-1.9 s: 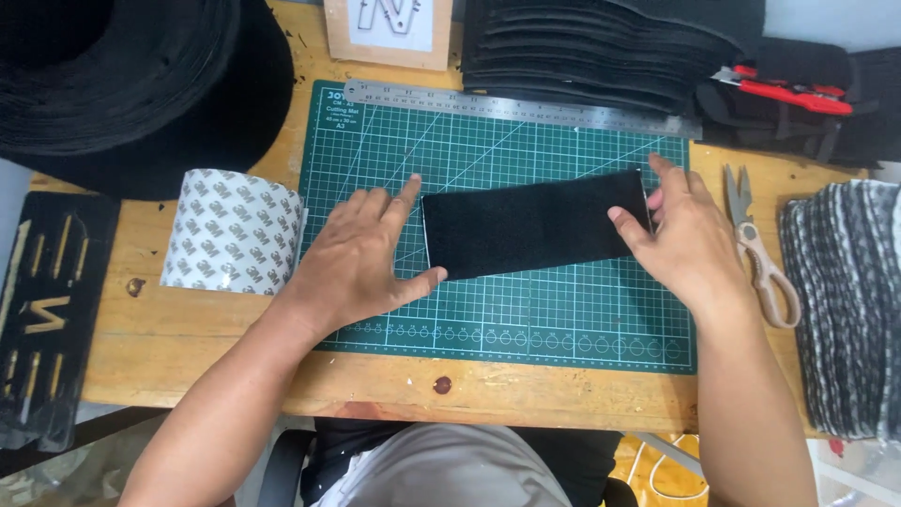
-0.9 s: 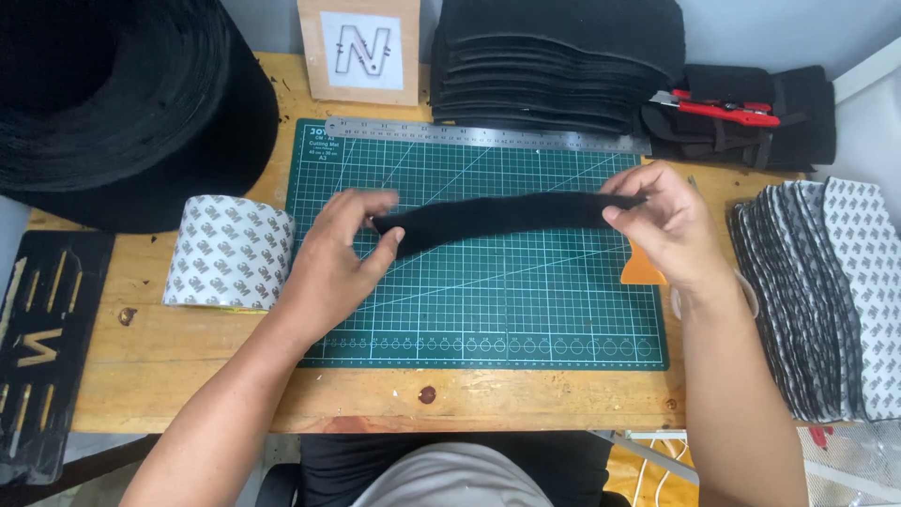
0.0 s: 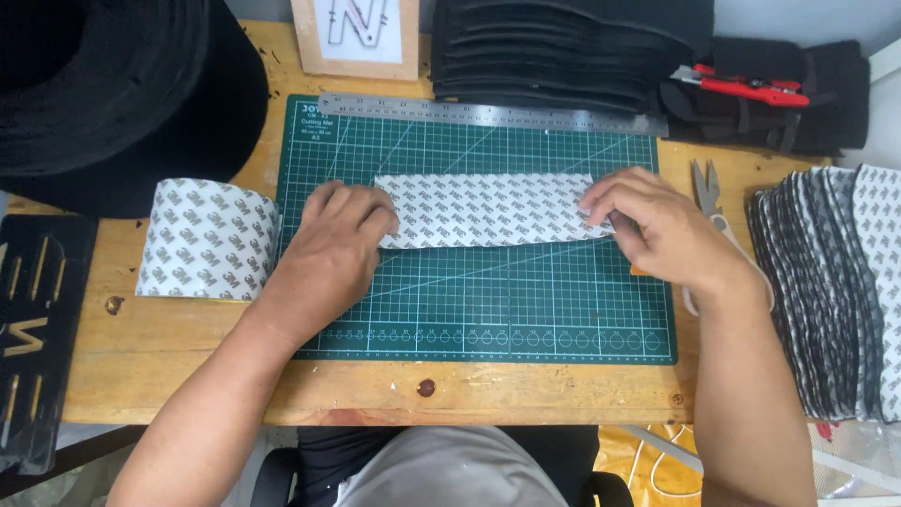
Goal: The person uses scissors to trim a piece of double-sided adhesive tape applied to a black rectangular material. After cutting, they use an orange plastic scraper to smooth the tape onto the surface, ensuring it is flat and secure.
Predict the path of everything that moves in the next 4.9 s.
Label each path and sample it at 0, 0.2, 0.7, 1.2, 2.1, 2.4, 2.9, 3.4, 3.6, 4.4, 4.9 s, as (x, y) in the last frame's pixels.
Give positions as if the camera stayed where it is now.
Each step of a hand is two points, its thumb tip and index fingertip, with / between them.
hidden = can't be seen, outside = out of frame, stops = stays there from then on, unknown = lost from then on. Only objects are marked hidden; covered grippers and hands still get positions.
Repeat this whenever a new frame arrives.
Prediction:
orange plastic scraper: (638, 268) (638, 268) (642, 220) (642, 205) (486, 187) (472, 190) (504, 228) (465, 188) (440, 203) (416, 205) (387, 231)
left hand: (360, 233)/(392, 231) (372, 232)/(400, 223) (406, 255)/(426, 226) (415, 250)/(434, 216) (448, 209)/(452, 186) (433, 217)/(440, 202) (430, 218)/(437, 205) (431, 217)/(441, 205) (430, 211)/(441, 204) (404, 210)/(436, 185) (395, 209)/(426, 181)
right hand: (623, 223)/(594, 231) (658, 199)/(638, 180) (655, 222)/(669, 226) (662, 212)/(665, 206) (516, 165)/(514, 161) (517, 186)/(511, 176) (525, 226)/(516, 226) (493, 187)/(494, 185) (478, 200)/(475, 196) (465, 199)/(464, 200) (456, 224)/(458, 227)

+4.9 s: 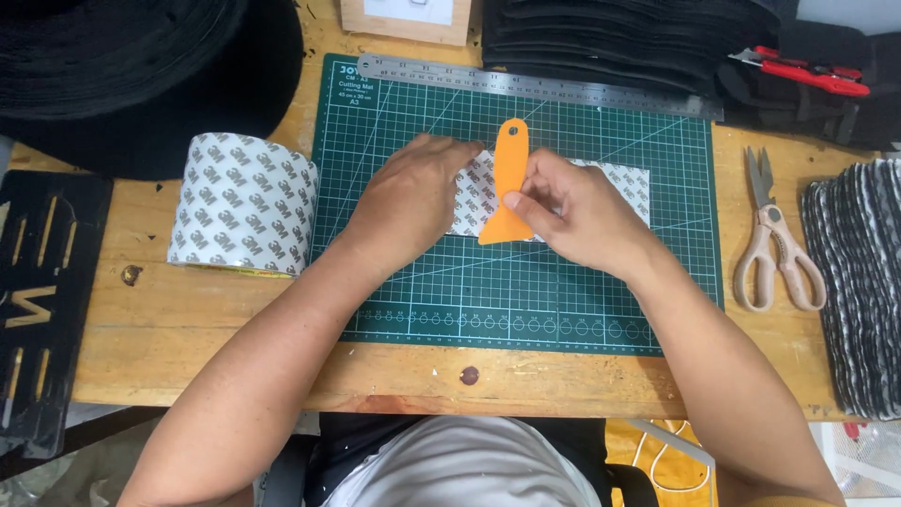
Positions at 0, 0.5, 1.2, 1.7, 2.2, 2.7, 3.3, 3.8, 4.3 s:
orange plastic scraper: (510, 183) (501, 170) (500, 185) (540, 177) (578, 161) (578, 194) (606, 196) (619, 156) (527, 169)
left hand: (442, 182)/(476, 153) (445, 181)/(473, 151) (450, 178)/(474, 156) (472, 202)/(479, 177) (469, 205)/(478, 179) (468, 205)/(477, 178) (469, 205)/(478, 178) (469, 178)/(480, 158) (464, 132)/(474, 156)
right hand: (513, 199)/(514, 202) (499, 187)/(497, 184) (497, 200)/(495, 199) (541, 195)/(535, 190) (576, 184)/(563, 173) (584, 210)/(576, 205) (616, 214)/(604, 204) (613, 183)/(605, 170) (517, 188)/(515, 179)

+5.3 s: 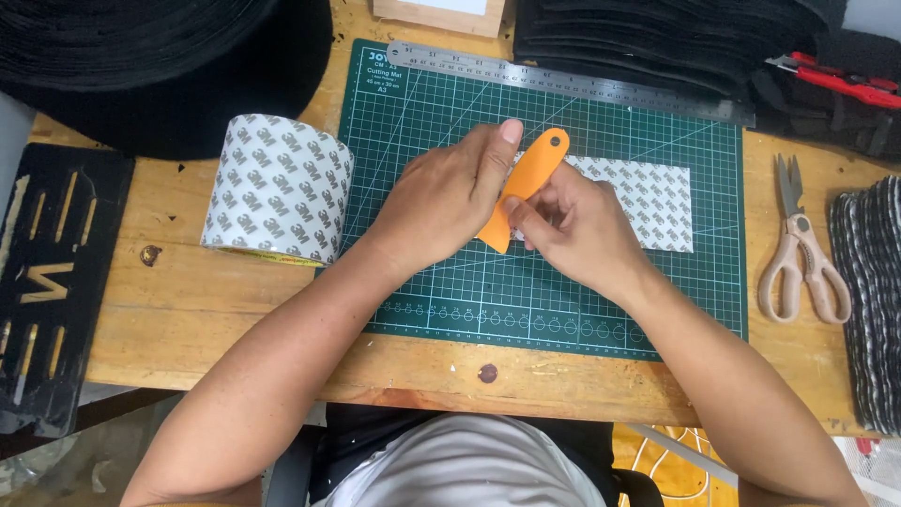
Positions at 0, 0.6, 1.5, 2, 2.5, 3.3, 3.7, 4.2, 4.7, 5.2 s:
black rectangular piece with white patterned tape backing: (577, 201) (585, 202) (591, 201) (579, 203) (587, 202) (580, 202) (589, 202) (591, 202) (604, 204) (606, 205)
orange plastic scraper: (522, 187) (558, 156) (674, 135) (618, 148) (717, 127) (589, 169) (643, 157) (712, 145) (609, 150) (680, 120)
left hand: (510, 127)/(509, 165) (518, 145)/(512, 161) (512, 225)/(519, 194) (515, 228)/(516, 190) (513, 228)/(511, 192) (520, 232)/(518, 192) (519, 233)/(516, 193) (521, 233)/(518, 192) (526, 236)/(531, 201) (527, 252)/(516, 219)
right hand: (510, 205)/(510, 196) (537, 176)/(534, 169) (657, 157)/(643, 150) (608, 171)/(601, 156) (711, 146)/(708, 125) (572, 184)/(572, 180) (634, 178)/(622, 166) (703, 174)/(685, 144) (586, 171)/(570, 156) (663, 137)/(658, 124)

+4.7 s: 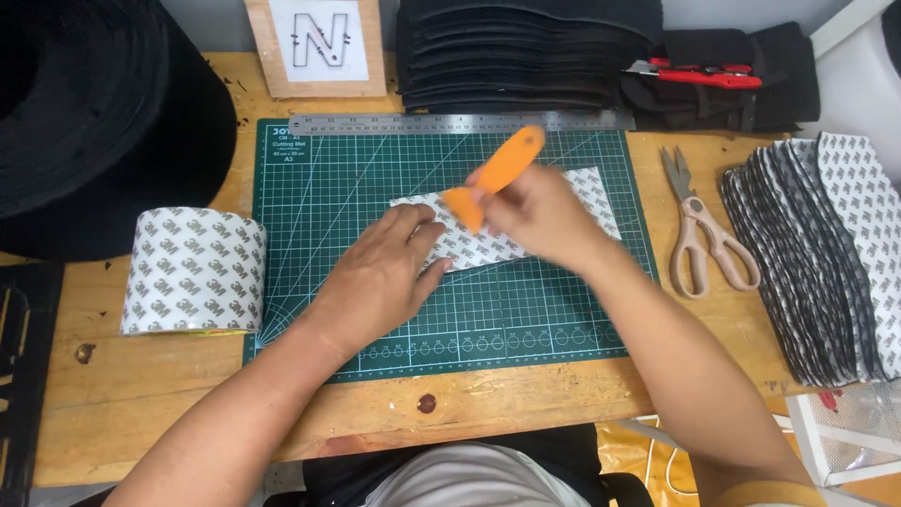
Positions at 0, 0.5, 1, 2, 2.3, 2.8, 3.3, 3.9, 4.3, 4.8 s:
black rectangular piece with white patterned tape backing: (504, 223) (506, 223) (501, 221) (517, 212) (520, 211) (518, 211) (502, 219) (475, 218) (460, 236) (461, 235)
orange plastic scraper: (496, 175) (555, 137) (506, 161) (661, 104) (661, 102) (656, 96) (568, 160) (559, 156) (503, 183) (498, 222)
left hand: (439, 265)/(440, 232) (442, 280)/(431, 251) (439, 280)/(426, 251) (432, 253)/(384, 200) (435, 256)/(385, 200) (436, 253)/(387, 203) (421, 261)/(441, 243) (434, 282)/(442, 270) (437, 247)/(446, 218) (441, 246)/(446, 217)
right hand: (479, 197)/(463, 186) (544, 154)/(540, 144) (497, 180)/(491, 169) (649, 106)/(643, 108) (652, 104)/(642, 107) (644, 105)/(635, 107) (555, 174)/(548, 168) (536, 175)/(532, 165) (497, 208)/(489, 195) (494, 243)/(486, 244)

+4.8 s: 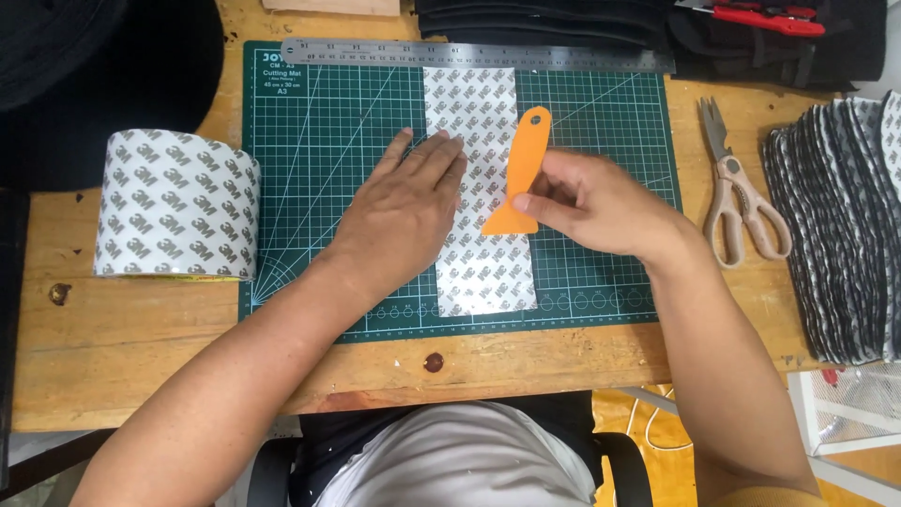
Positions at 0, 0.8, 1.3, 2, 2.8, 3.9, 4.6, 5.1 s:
orange plastic scraper: (522, 173) (519, 252) (546, 195) (534, 140) (514, 216) (520, 117) (493, 159) (482, 108)
left hand: (457, 198)/(463, 165) (455, 195)/(462, 165) (453, 197)/(462, 167) (460, 201)/(468, 172) (476, 223)/(459, 176) stops
right hand: (517, 196)/(507, 198) (513, 270)/(528, 276) (524, 229)/(515, 223) (523, 165)/(526, 164) (525, 212)/(509, 206) (544, 134)/(515, 117) (522, 169)/(486, 153) (515, 120)/(481, 102)

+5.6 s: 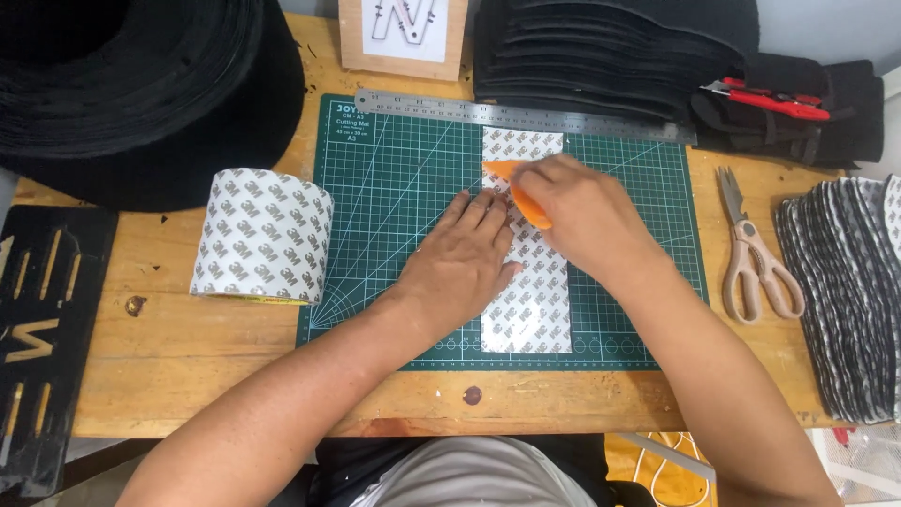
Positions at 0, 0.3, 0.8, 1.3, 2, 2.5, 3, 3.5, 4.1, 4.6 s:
black rectangular piece with white patterned tape backing: (525, 237) (525, 239) (527, 238) (525, 239) (525, 240) (516, 248) (506, 270) (510, 271) (506, 253) (524, 233)
orange plastic scraper: (520, 193) (510, 163) (568, 137) (553, 232) (576, 351) (682, 290) (668, 256) (571, 228) (663, 152) (625, 173)
left hand: (518, 265)/(505, 230) (519, 262)/(506, 227) (505, 245)/(503, 224) (499, 246)/(504, 219) (497, 247)/(502, 222) (508, 243)/(480, 242) (503, 268)/(514, 246) (508, 269)/(518, 219) (483, 245)/(513, 238) (508, 265)/(507, 217)
right hand: (547, 203)/(519, 187) (539, 177)/(512, 162) (557, 148)/(549, 134) (575, 244)/(535, 226) (594, 372)/(552, 343) (652, 304)/(643, 274) (644, 274)/(637, 252) (560, 244)/(554, 237) (657, 154)/(641, 146) (612, 178)/(589, 184)

